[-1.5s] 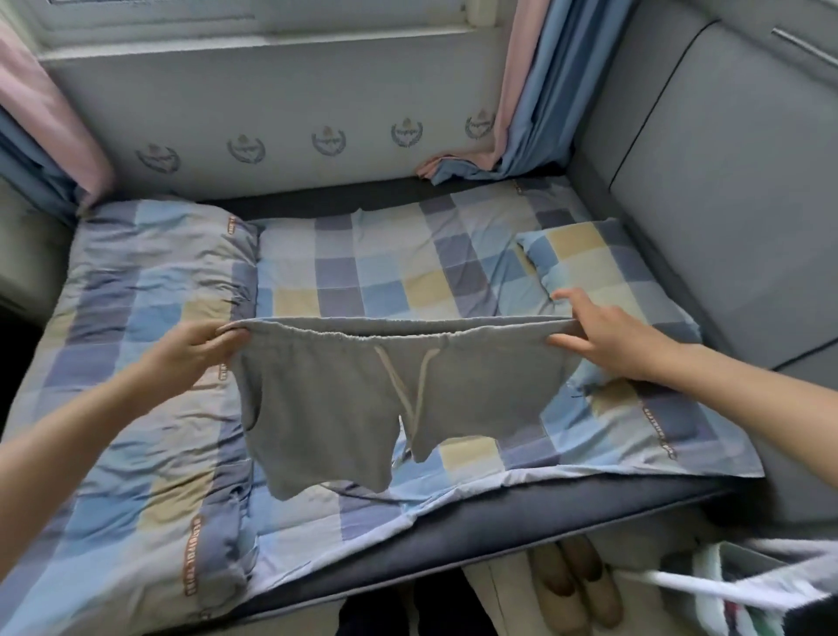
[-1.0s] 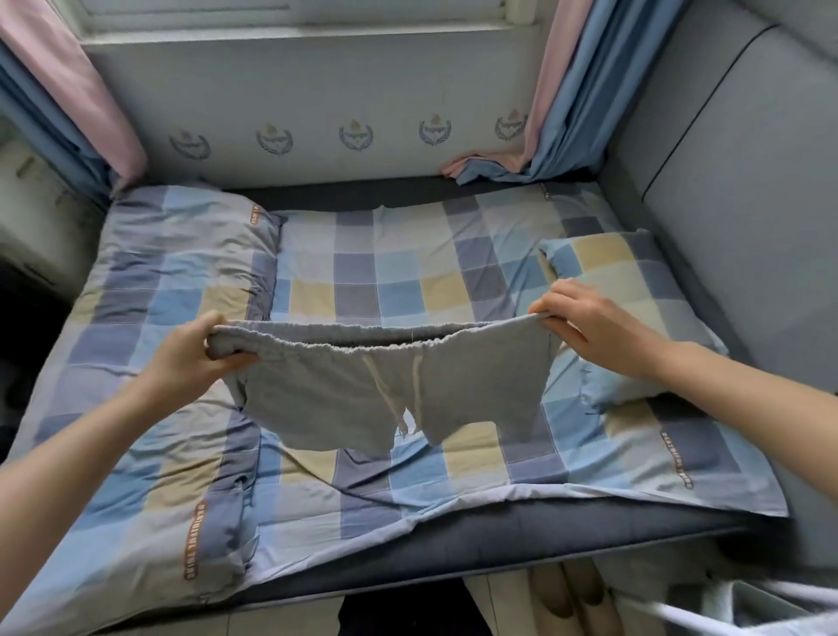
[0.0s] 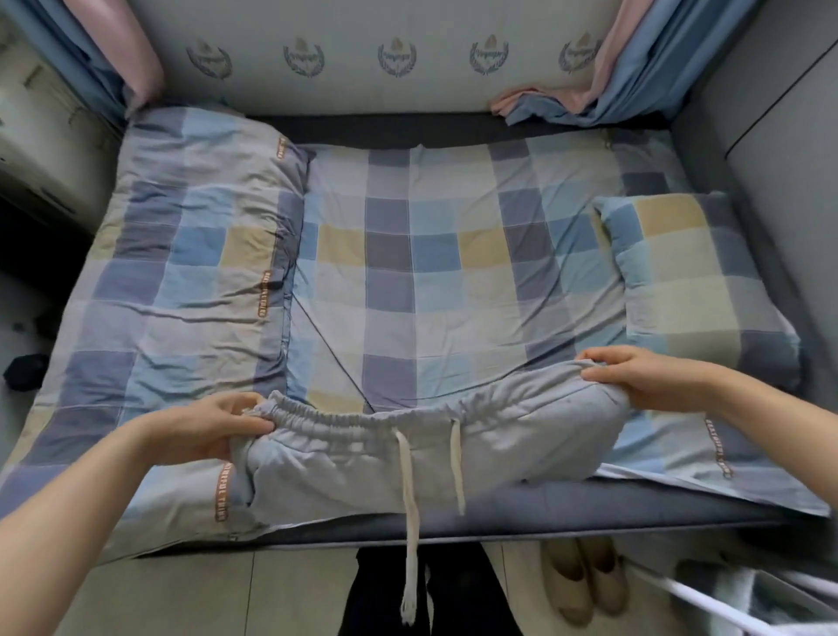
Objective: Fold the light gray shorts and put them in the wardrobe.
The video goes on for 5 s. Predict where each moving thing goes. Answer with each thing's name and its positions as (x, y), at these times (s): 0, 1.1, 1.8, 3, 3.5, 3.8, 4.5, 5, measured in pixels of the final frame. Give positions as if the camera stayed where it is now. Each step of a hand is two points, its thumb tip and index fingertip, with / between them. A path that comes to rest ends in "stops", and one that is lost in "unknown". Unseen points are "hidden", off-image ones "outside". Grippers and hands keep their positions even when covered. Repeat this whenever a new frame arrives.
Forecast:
light gray drawstring shorts: (426, 452) (416, 396) (412, 396) (413, 396) (403, 395) (404, 396) (361, 411) (352, 409)
left hand: (272, 430)/(283, 422) (342, 314)/(334, 300) (429, 462)/(429, 462) (449, 426)/(455, 418) (467, 425)/(472, 424) (467, 447)/(474, 439) (317, 488)/(318, 489) (296, 489)/(289, 497)
right hand: (581, 379)/(568, 379) (484, 298)/(486, 288) (440, 412)/(416, 407) (516, 434)/(531, 432) (488, 402)/(485, 405) (464, 336)/(470, 346) (352, 317)/(354, 322) (330, 327)/(329, 329)

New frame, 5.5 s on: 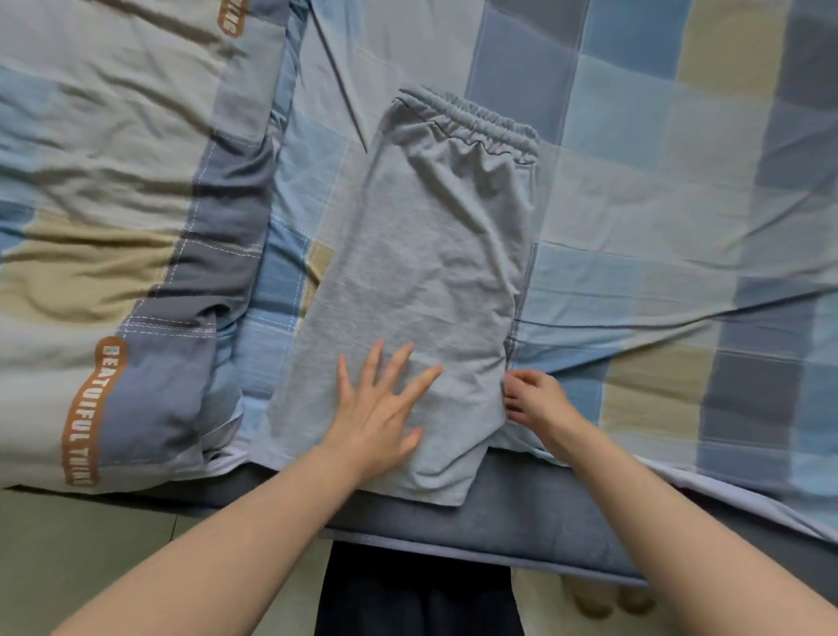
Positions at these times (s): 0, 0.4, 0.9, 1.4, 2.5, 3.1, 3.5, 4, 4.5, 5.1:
light gray drawstring shorts: (419, 299) (430, 290) (426, 286) (411, 291) (418, 317) (426, 359) (424, 364) (425, 359) (428, 363) (438, 400)
left hand: (421, 433)/(438, 364) (457, 426)/(448, 355) (470, 495)/(459, 464) (417, 492)/(411, 492) (303, 424)/(354, 419) (351, 465)/(352, 481) (342, 475)/(337, 481) (340, 385)/(393, 389) (352, 385)/(387, 365) (384, 446)/(375, 430)
right hand: (504, 380)/(498, 381) (496, 396)/(512, 410) (486, 370)/(501, 363) (439, 344)/(450, 343) (454, 446)/(427, 426) (494, 408)/(482, 445) (500, 432)/(519, 432) (488, 407)/(448, 401) (515, 413)/(463, 398) (493, 393)/(505, 362)

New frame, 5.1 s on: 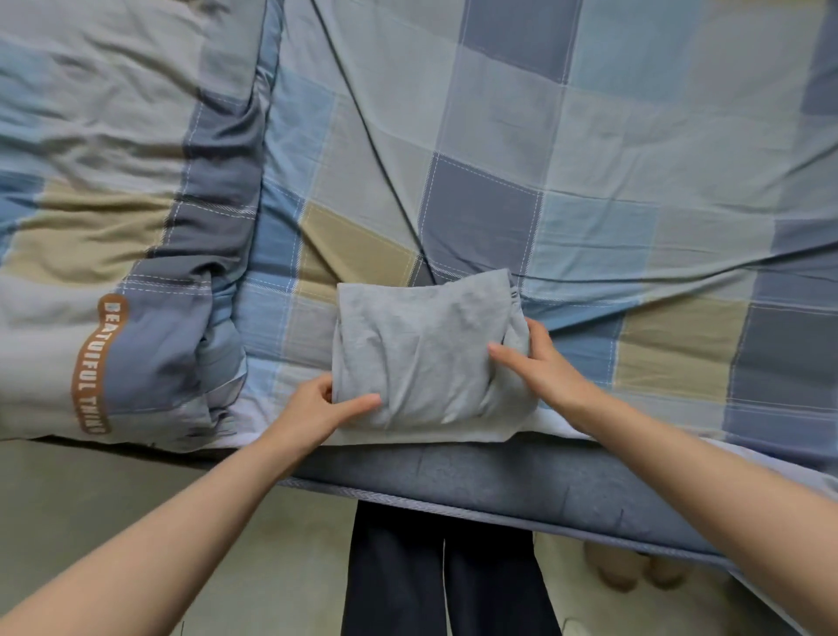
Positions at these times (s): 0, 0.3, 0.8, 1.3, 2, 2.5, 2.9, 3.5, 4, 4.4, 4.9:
light gray drawstring shorts: (432, 357) (423, 360) (426, 374) (429, 379) (422, 379) (476, 385) hidden hidden hidden hidden hidden
left hand: (377, 402)/(370, 388) (351, 382)/(366, 400) (363, 418)/(345, 427) (360, 393)/(344, 384) (349, 363)/(349, 371) (365, 363)/(326, 362) unknown
right hand: (487, 346)/(504, 318) (507, 329)/(507, 347) (485, 413)/(509, 404) (512, 380)/(525, 365) (481, 373)/(503, 360) (583, 374)/(591, 374) unknown

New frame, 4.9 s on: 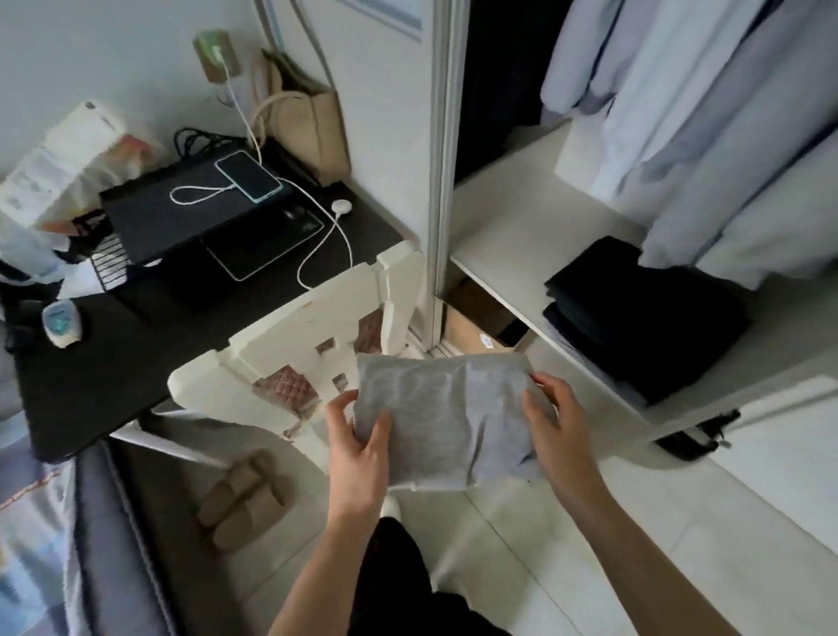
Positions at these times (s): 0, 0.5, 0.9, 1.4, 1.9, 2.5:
light gray drawstring shorts: (452, 420) (522, 315) (646, 269) (640, 290) (647, 292) (643, 305)
left hand: (386, 410)/(367, 393) (478, 286)/(475, 267) (601, 232)/(605, 218) (603, 288)/(606, 242) (572, 274)/(605, 271) (624, 288)/(634, 256)
right hand: (524, 390)/(529, 372) (593, 329)/(607, 319) (727, 288)/(750, 291) (659, 344)/(690, 304) (690, 353)/(714, 314) (672, 321)/(708, 307)

